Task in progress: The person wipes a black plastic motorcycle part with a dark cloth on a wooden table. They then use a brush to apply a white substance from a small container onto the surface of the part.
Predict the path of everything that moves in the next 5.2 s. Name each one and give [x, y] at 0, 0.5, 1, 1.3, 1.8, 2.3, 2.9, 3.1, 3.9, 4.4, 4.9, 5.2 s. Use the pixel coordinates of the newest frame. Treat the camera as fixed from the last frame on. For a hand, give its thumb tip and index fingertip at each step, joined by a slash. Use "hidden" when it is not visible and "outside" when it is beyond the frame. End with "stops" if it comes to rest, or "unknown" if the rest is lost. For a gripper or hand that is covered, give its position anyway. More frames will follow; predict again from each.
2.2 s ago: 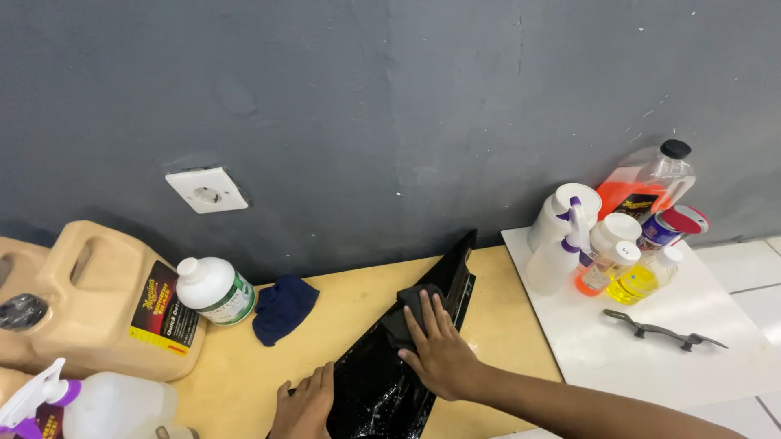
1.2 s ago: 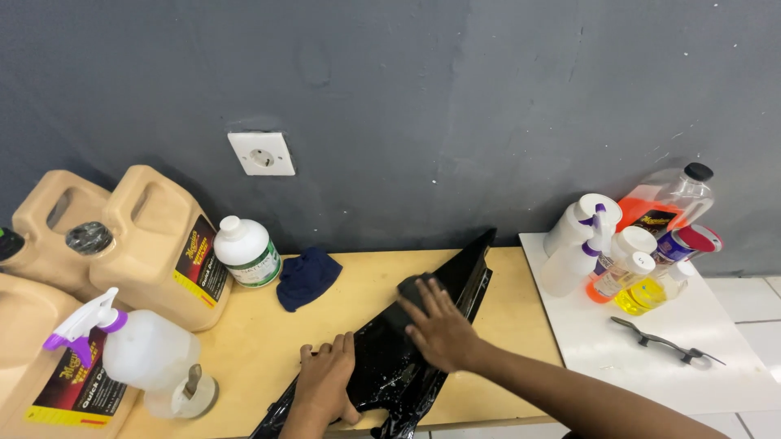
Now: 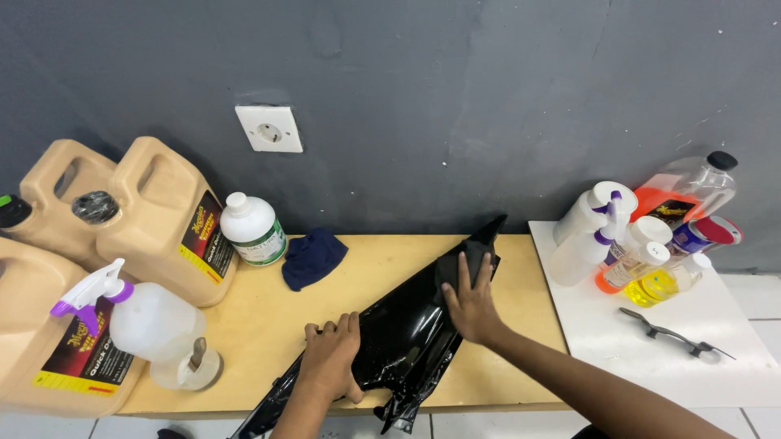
black wiping cloth: [464, 265] [469, 266] [482, 258] [474, 289] [469, 303] [488, 284] [474, 312] [455, 347] [473, 318] [475, 310] [453, 363] [469, 330]
right hand: [443, 285]/[463, 251] [455, 275]/[481, 250] [497, 260]/[493, 234] [483, 287]/[493, 247] [481, 305]/[478, 271] [495, 273]/[495, 253] [479, 303]/[487, 304] [461, 340]/[474, 338] [480, 311]/[486, 289] [482, 299]/[487, 305] [457, 356]/[466, 359] [472, 322]/[478, 318]

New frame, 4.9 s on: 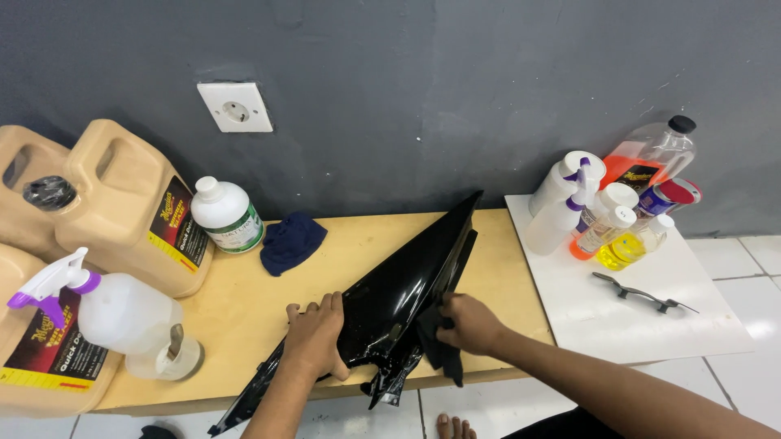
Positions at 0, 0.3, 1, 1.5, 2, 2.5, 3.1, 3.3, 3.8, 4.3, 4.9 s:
black wiping cloth: [437, 338] [451, 306] [439, 328] [432, 346] [396, 391] [381, 393] [378, 388] [396, 368] [386, 376] [386, 376] [381, 381]
right hand: [440, 331]/[449, 333] [453, 298]/[459, 294] [439, 318]/[454, 309] [440, 325]/[449, 334] [405, 372]/[409, 380] [390, 398]/[383, 396] [384, 403]/[371, 401] [401, 375]/[401, 382] [384, 392]/[399, 397] [383, 394]/[398, 402] [379, 396]/[390, 405]

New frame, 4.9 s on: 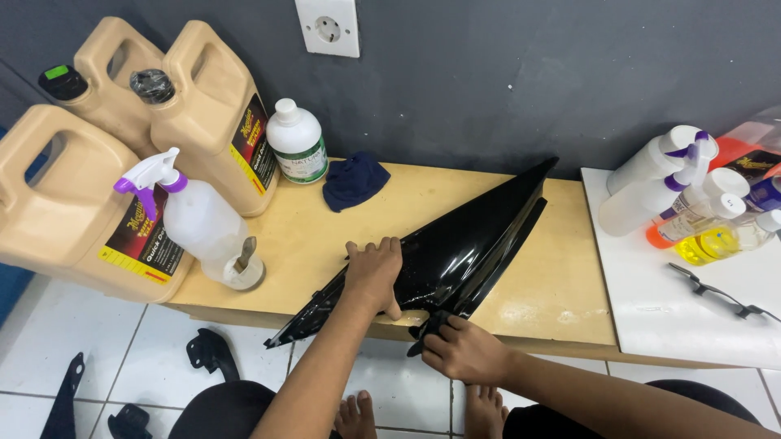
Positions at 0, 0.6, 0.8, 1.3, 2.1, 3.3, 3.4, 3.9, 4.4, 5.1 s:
glossy black motorcycle side panel: [442, 256] [442, 256] [441, 255] [441, 256] [443, 253] [455, 241] [459, 242] [447, 253] [447, 259] [452, 258]
black wiping cloth: [431, 329] [427, 328] [437, 317] [429, 321] [433, 327] [428, 292] [433, 289] [377, 272] [407, 260] [400, 269]
left hand: [394, 318]/[392, 251] [394, 316]/[392, 252] [394, 317]/[393, 249] [394, 317]/[393, 248] [388, 313]/[392, 246] [388, 320]/[380, 241] [368, 330]/[363, 252] [352, 333]/[344, 268] [354, 333]/[346, 281] [356, 334]/[345, 288]
right hand: [427, 343]/[437, 353] [427, 331]/[429, 334] [431, 317]/[436, 327] [424, 327]/[434, 340] [425, 311]/[431, 313] [424, 276]/[420, 271] [424, 272]/[419, 266] [382, 271]/[378, 256] [422, 245]/[414, 243] [407, 261]/[403, 257]

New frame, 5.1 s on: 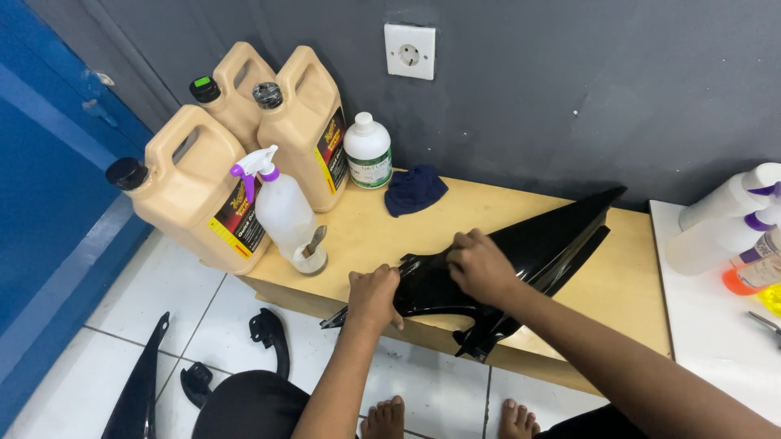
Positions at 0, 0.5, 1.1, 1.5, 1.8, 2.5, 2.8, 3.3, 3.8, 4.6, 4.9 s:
glossy black motorcycle side panel: [498, 271] [485, 277] [483, 267] [482, 268] [480, 274] [481, 269] [478, 271] [485, 269] stops
black wiping cloth: [445, 276] [498, 304] [467, 315] [433, 315] [468, 274] [423, 268] [395, 285] [419, 273] [431, 273] [381, 292] [404, 276]
left hand: [397, 329]/[392, 285] [400, 329]/[393, 281] [395, 321]/[390, 276] [392, 319]/[389, 275] [374, 328]/[358, 293] [375, 323]/[361, 298] [376, 323]/[362, 299] [378, 322]/[365, 299] [377, 320]/[365, 299] [367, 317]/[364, 296] [371, 320]/[365, 295]
right hand: [453, 269]/[450, 265] [490, 292]/[480, 295] [467, 311]/[464, 313] [421, 300]/[418, 298] [461, 256]/[455, 242] [429, 257]/[422, 249] [405, 278]/[398, 274] [426, 264]/[417, 257] [433, 265]/[426, 265] [391, 300]/[372, 307] [419, 276]/[400, 285]

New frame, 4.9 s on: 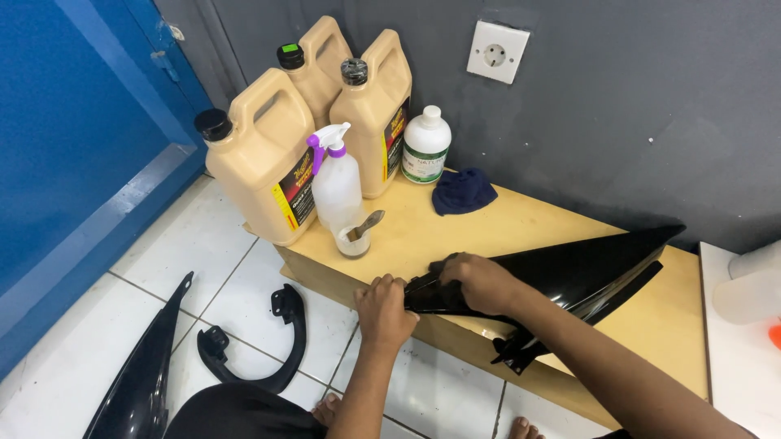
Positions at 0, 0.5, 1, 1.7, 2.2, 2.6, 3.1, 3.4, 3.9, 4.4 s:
glossy black motorcycle side panel: [531, 280] [531, 283] [531, 284] [526, 283] [519, 284] stops
black wiping cloth: [447, 278] [428, 298] [491, 285] [459, 295] [409, 317] [365, 313] [357, 312] [391, 318] [390, 319] [356, 299]
left hand: [407, 316]/[403, 290] [400, 312]/[404, 288] [414, 316]/[404, 287] [452, 316]/[460, 321] [451, 328]/[460, 311] [453, 329]/[460, 318] [454, 329]/[460, 314] [460, 326]/[461, 308] [453, 326]/[462, 307] [450, 335]/[459, 328]
right hand: [462, 280]/[441, 286] [443, 306]/[429, 308] [491, 285]/[474, 279] [446, 296]/[430, 287] [419, 308]/[397, 320] [360, 326]/[356, 326] [354, 322]/[351, 322] [391, 317]/[390, 321] [389, 322]/[395, 320] [354, 323]/[365, 328]

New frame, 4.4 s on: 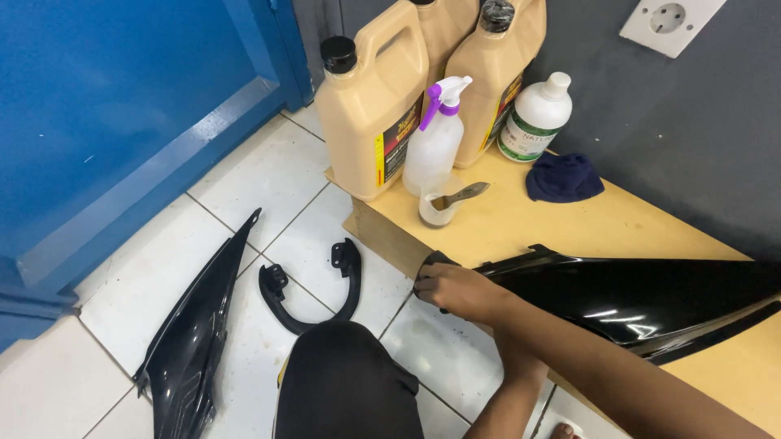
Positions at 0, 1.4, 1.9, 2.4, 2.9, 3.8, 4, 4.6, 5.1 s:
black wiping cloth: [432, 271] [439, 283] [442, 281] [489, 304] [483, 289] [469, 291] [513, 308] [456, 285] [454, 276]
left hand: [523, 329]/[536, 324] [524, 330]/[530, 310] [525, 332]/[529, 307] [554, 326]/[552, 327] [552, 337]/[559, 331] [573, 341]/[566, 337] [581, 339]/[571, 340] [580, 342]/[573, 325] [578, 337]/[572, 328]
right hand: [426, 295]/[436, 301] [427, 290]/[427, 297] [434, 297]/[427, 298] [486, 284]/[486, 297] [482, 300]/[485, 308] [486, 298]/[468, 289] [540, 302]/[519, 300] [470, 292]/[462, 292] [458, 290]/[459, 295]

